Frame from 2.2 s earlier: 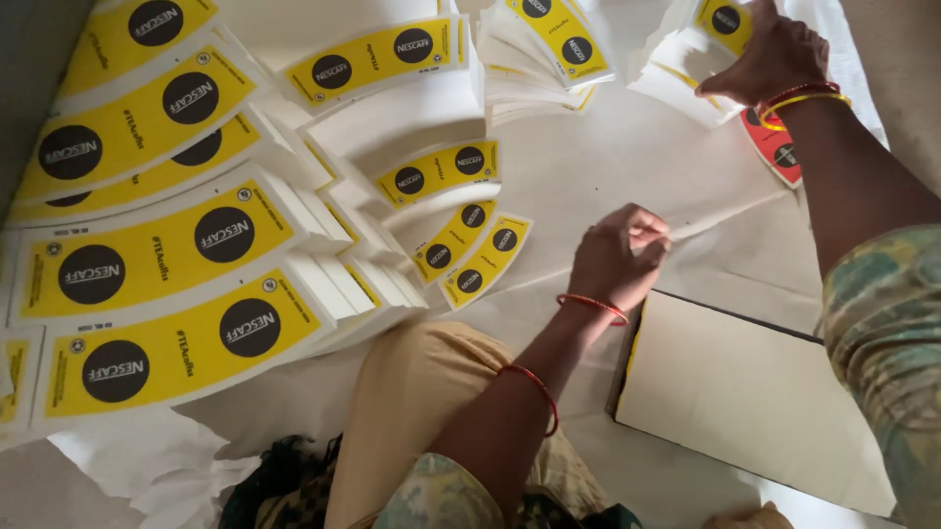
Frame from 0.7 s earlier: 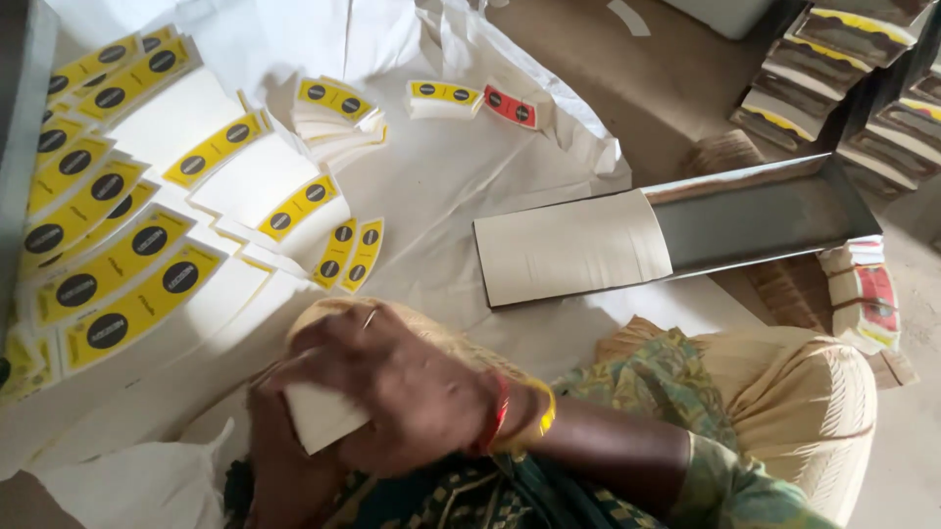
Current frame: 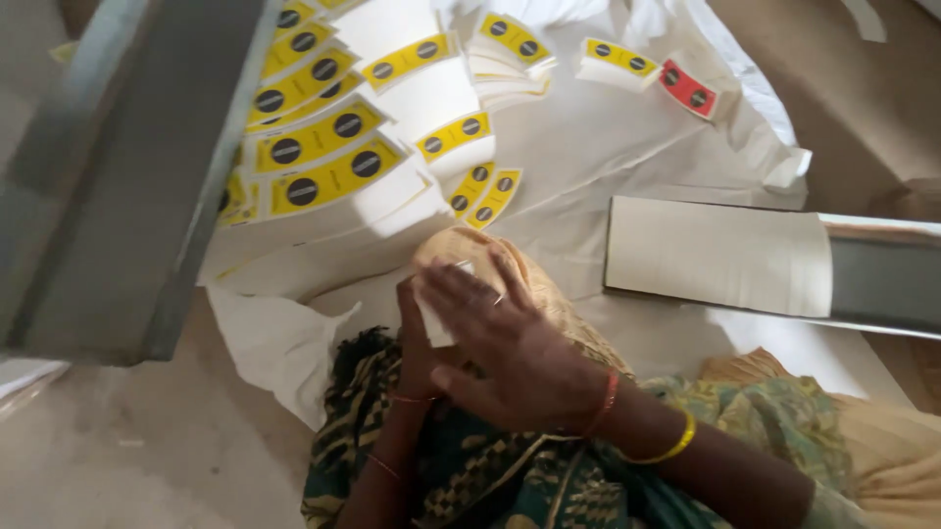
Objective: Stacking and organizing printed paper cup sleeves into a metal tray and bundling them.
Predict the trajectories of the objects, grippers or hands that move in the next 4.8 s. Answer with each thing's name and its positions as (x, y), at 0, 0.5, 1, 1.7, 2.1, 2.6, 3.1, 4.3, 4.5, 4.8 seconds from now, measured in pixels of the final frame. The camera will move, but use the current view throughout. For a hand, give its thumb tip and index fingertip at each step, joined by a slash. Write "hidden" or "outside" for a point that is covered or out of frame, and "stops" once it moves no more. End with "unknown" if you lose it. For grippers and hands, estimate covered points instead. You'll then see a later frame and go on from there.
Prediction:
stack of yellow printed cup sleeves: (445, 306) (478, 292) (474, 288) (436, 301) (451, 287) (457, 283) (480, 282) (935, 268) (887, 266) (877, 272)
left hand: (480, 322)/(433, 274) (463, 324)/(450, 267) (463, 324)/(449, 257) (477, 326)/(427, 265) (463, 323)/(423, 266) (483, 319)/(428, 266) (469, 319)/(452, 268) (600, 196)/(599, 181) (587, 218)/(583, 208) (590, 212)/(585, 203)
right hand: (439, 374)/(435, 274) (493, 322)/(470, 250) (489, 312)/(470, 247) (446, 346)/(426, 237) (429, 365)/(448, 244) (431, 347)/(445, 234) (490, 319)/(468, 236) (909, 288)/outside (873, 289)/(934, 290) (861, 296)/(922, 295)

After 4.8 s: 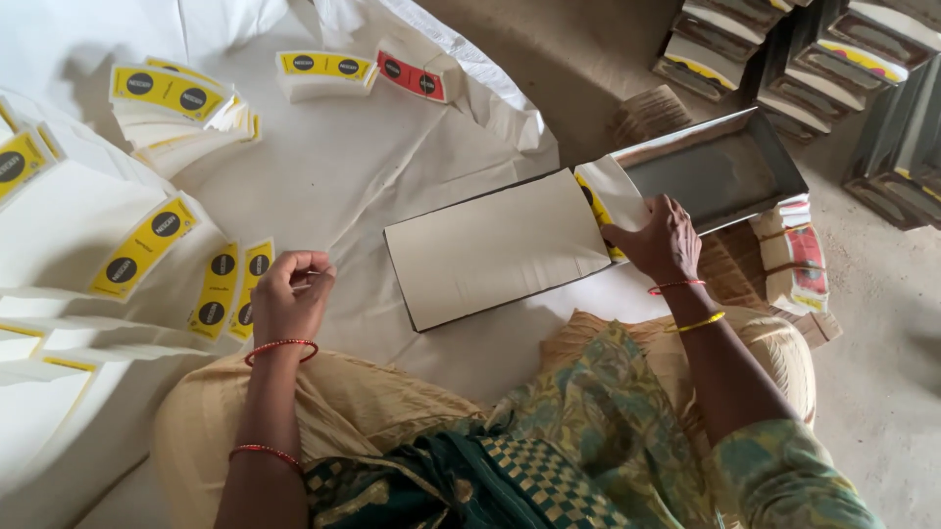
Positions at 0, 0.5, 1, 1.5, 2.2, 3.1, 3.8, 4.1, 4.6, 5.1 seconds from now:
stack of yellow printed cup sleeves: (610, 204) (606, 209) (605, 222) (593, 225) hidden hidden hidden hidden hidden hidden
stack of yellow printed cup sleeves: (326, 72) (326, 72) (326, 72) (326, 72) (326, 72) (310, 91) (306, 112) (324, 200) (218, 503) outside
left hand: (330, 269)/(323, 259) (322, 242)/(316, 235) (312, 229)/(306, 224) (311, 229)/(305, 223) (312, 230)/(311, 225) (321, 221)/(321, 219) (330, 221)/(327, 215) (289, 213)/(259, 168) (204, 523)/(171, 484) (251, 522)/(186, 501)
right hand: (607, 231)/(646, 210) (589, 193)/(617, 146) (577, 179)/(566, 164) (557, 203)/(551, 173) (528, 211)/(526, 186) (321, 100)/(333, 87) (327, 131)/(335, 86) (338, 219)/(358, 170) (246, 528)/(201, 461) outside

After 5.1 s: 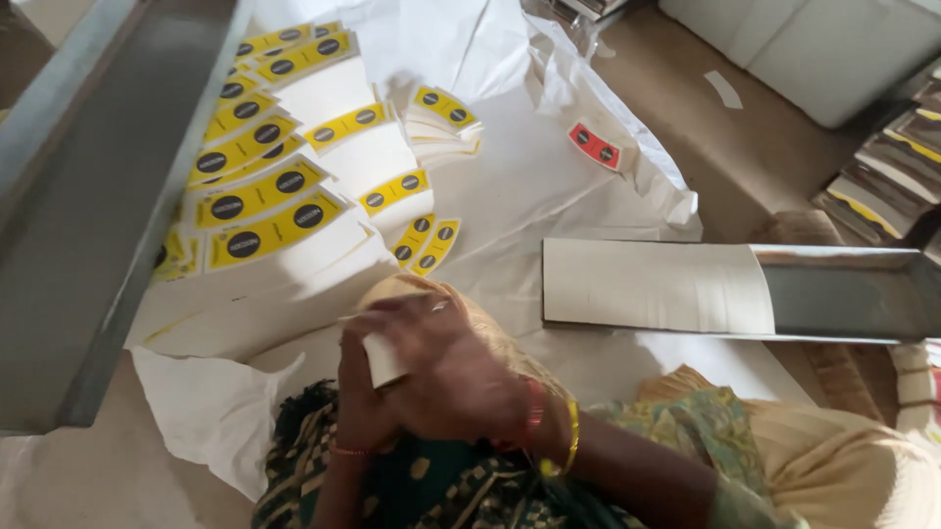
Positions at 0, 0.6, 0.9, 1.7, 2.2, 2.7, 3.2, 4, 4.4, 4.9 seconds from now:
stack of yellow printed cup sleeves: (385, 357) (379, 354) (382, 349) (421, 344) (422, 344) (394, 345) (376, 346) (427, 333) (554, 266) (823, 274)
left hand: (425, 369)/(401, 331) (422, 365)/(384, 317) (423, 357)/(380, 308) (419, 360)/(399, 319) (414, 356)/(402, 330) (416, 352)/(378, 325) (410, 352)/(371, 318) (421, 352)/(405, 316) (461, 351)/(421, 287) (532, 272)/(532, 243)
right hand: (398, 387)/(368, 324) (397, 403)/(372, 301) (403, 393)/(365, 312) (428, 366)/(420, 311) (441, 356)/(413, 315) (403, 391)/(412, 300) (404, 395)/(381, 315) (431, 357)/(419, 303) (578, 309)/(598, 257) (807, 287)/(839, 291)

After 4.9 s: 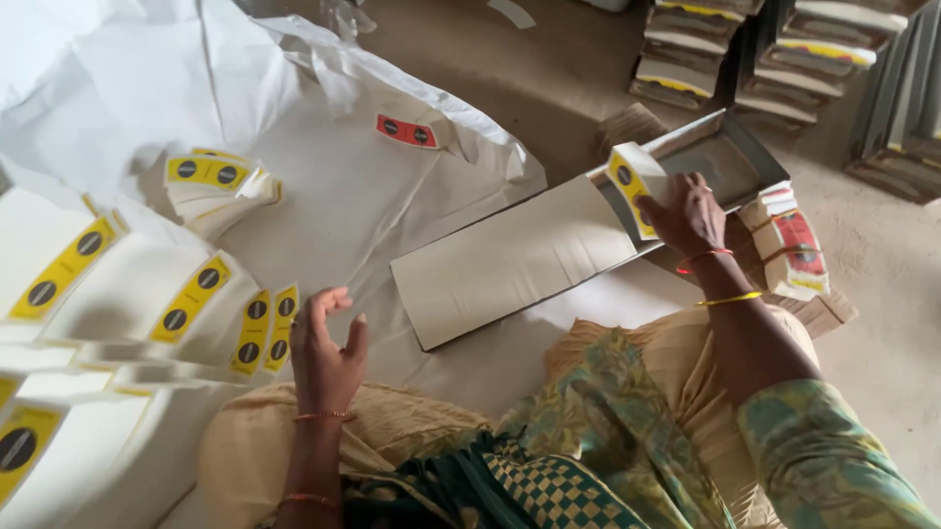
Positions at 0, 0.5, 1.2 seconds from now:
stack of yellow printed cup sleeves: (643, 188) (617, 197) (610, 202)
right hand: (639, 202)/(668, 192) (619, 214)/(645, 206) (577, 200)/(591, 156)

